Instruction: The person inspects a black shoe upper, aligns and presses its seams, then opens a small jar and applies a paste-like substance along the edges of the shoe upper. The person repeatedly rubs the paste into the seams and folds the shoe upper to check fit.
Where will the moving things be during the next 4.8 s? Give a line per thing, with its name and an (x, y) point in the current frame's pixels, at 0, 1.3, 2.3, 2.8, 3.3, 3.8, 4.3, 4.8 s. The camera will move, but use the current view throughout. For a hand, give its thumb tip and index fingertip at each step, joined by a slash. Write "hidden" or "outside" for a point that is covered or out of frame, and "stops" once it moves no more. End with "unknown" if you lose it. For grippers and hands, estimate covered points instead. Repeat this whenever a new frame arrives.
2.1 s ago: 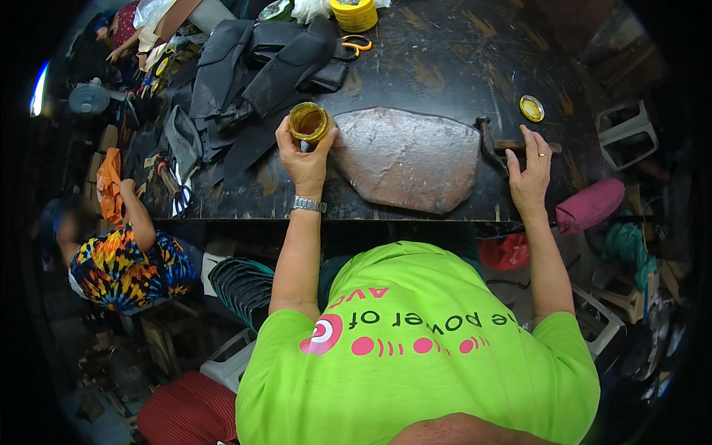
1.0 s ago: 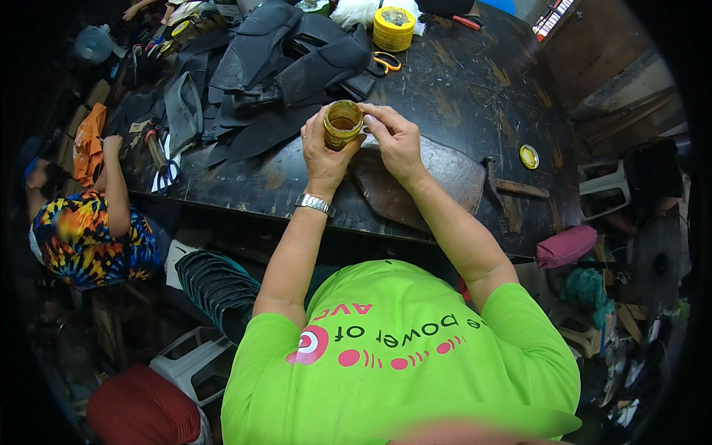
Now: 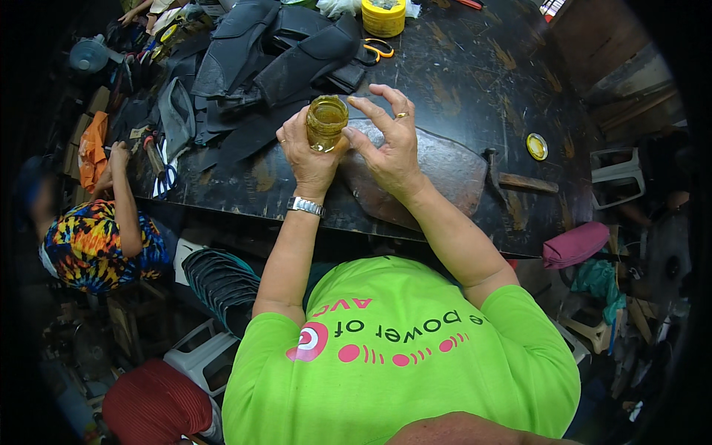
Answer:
small glass jar of amber paste: (326, 122) (347, 127) (311, 120) (320, 123) (364, 131) (510, 154) (514, 162) (512, 152)
yellow jar lid: (536, 147) (536, 147) (536, 147) (536, 147) (548, 149) (562, 162) stops
left hand: (351, 133)/(316, 105) (356, 136)/(329, 108) (338, 128)/(310, 110) (345, 135)/(311, 105) (382, 145)/(366, 107) (494, 146)/(532, 144) (503, 145)/(536, 152) (436, 190)/(446, 178)
right hand: (347, 136)/(353, 102) (336, 132)/(357, 87) (337, 139)/(336, 116) (381, 107)/(402, 85) (542, 151)/(555, 131) (564, 154)/(581, 157) (565, 153)/(582, 157) (579, 152)/(593, 159)

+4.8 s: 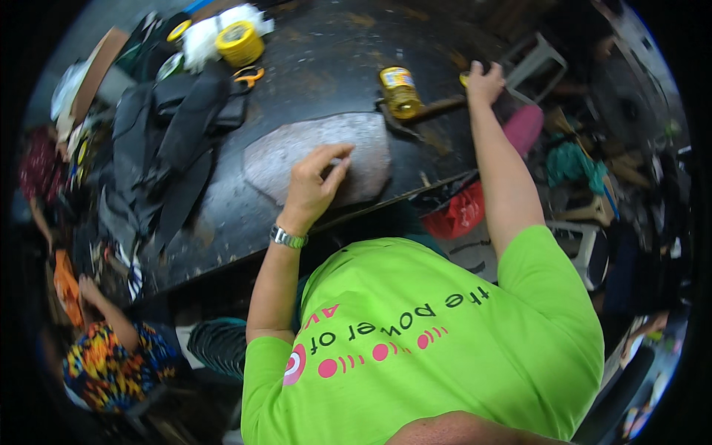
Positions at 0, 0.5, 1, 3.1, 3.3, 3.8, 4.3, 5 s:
black shoe upper: (191, 120) (191, 120) (191, 120) (293, 180) (284, 190) (293, 148) (310, 137) (301, 143)
left hand: (345, 162)/(347, 147) (279, 169)/(294, 148) (287, 184)/(295, 183) (296, 213)/(286, 198) (301, 211)/(273, 177) (295, 185)/(271, 158) (314, 156)/(301, 132) (297, 155)/(278, 129)
right hand: (472, 59)/(490, 58) (324, 141)/(289, 161) (318, 208)/(295, 181) (337, 157)/(338, 118) (332, 161)/(330, 117) (447, 72)/(457, 52) (459, 85)/(460, 65) (445, 102)/(443, 88)

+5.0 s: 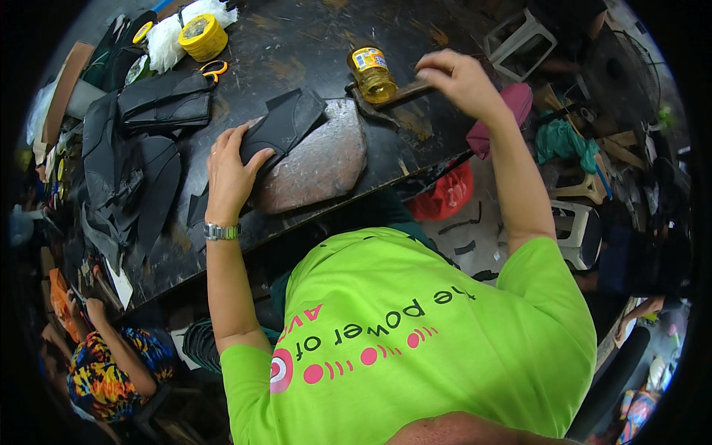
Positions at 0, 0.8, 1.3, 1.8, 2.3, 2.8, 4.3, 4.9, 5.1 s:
black shoe upper: (267, 139) (228, 169) (228, 169) (228, 169) (228, 169) (241, 184) (260, 208) (255, 204) (280, 203)
left hand: (267, 150)/(245, 124) (349, 81)/(383, 54) (358, 85)/(383, 57) (357, 87)/(382, 59) (314, 145)/(319, 104) (301, 183)/(307, 160) (283, 200)/(299, 188) (339, 227)/(347, 210) (288, 224)/(270, 198)
right hand: (424, 82)/(422, 67) (394, 115)/(387, 96) (392, 109)/(394, 99) (397, 119)/(388, 95) (358, 123)/(334, 86) (296, 116)/(281, 70) (360, 172)/(333, 182) (331, 163)/(325, 90) (338, 172)/(315, 100)

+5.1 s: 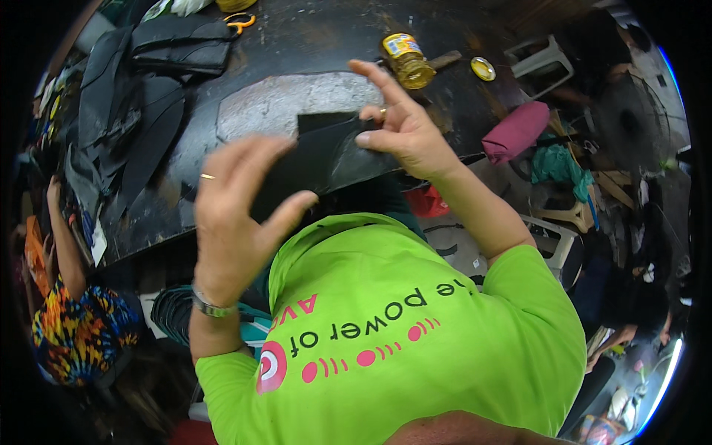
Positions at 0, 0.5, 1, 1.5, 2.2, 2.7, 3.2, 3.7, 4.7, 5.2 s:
black shoe upper: (306, 161) (314, 155) (327, 168) (327, 180) (324, 179) (311, 176) (240, 142) (268, 158) (290, 125) (288, 130)
left hand: (299, 191)/(285, 158) (285, 168)/(290, 161) (315, 144)/(316, 162) (321, 149)/(326, 161) (312, 143)/(326, 147) (298, 138)/(315, 141) (212, 103)/(229, 99) (291, 206)/(284, 186) (323, 138)/(324, 148) (315, 140)/(325, 134)
right hand: (361, 145)/(352, 67) (420, 114)/(417, 86) (425, 110)/(422, 97) (375, 131)/(353, 106) (352, 156)/(349, 124) (348, 184)/(340, 157) (368, 164)/(375, 144) (402, 107)/(413, 85) (365, 130)/(343, 100) (362, 139)/(336, 118)

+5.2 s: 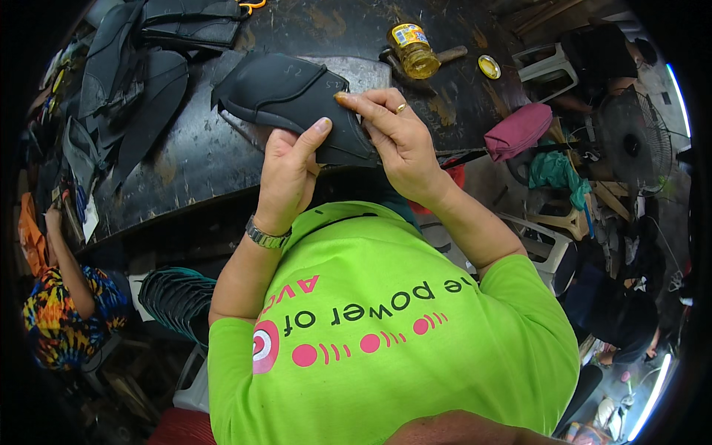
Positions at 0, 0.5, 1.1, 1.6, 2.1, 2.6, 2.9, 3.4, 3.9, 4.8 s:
black shoe upper: (295, 102) (292, 102) (299, 88) (304, 83) (316, 88) (263, 96) (288, 112) (295, 118) (292, 121) (280, 117)
left hand: (319, 119)/(330, 114) (311, 115)/(326, 110) (321, 100)/(331, 90) (310, 91)/(328, 87) (354, 172)/(347, 142) (252, 104)/(261, 79) (275, 115)/(282, 90) (279, 124)/(288, 99) (273, 134)/(282, 101) (259, 129)/(271, 99)
right hand: (367, 122)/(342, 97) (373, 150)/(352, 153) (389, 147)/(371, 133) (393, 159)/(381, 144) (392, 100)/(421, 48) (416, 106)/(415, 79) (416, 95)/(415, 74) (409, 94)/(392, 77) (378, 103)/(358, 77) (359, 143)/(329, 133)

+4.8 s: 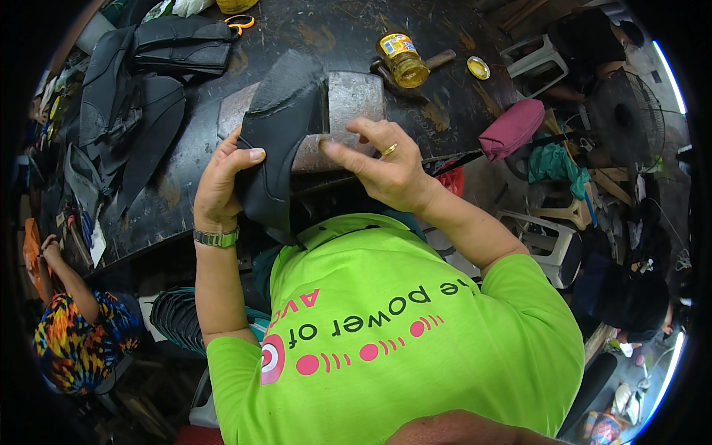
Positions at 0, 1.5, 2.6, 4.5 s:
black shoe upper: (278, 136) (236, 129) (268, 10) (268, 10)
black shoe upper: (105, 85) (105, 85) (112, 65) (278, 168)
left hand: (259, 150)/(268, 119) (213, 115)/(218, 98) (128, 78)/(92, 77) (299, 171)/(316, 143)
right hand: (356, 157)/(327, 149) (317, 174)/(325, 91) (267, 63)/(275, 6) (368, 148)/(336, 132)

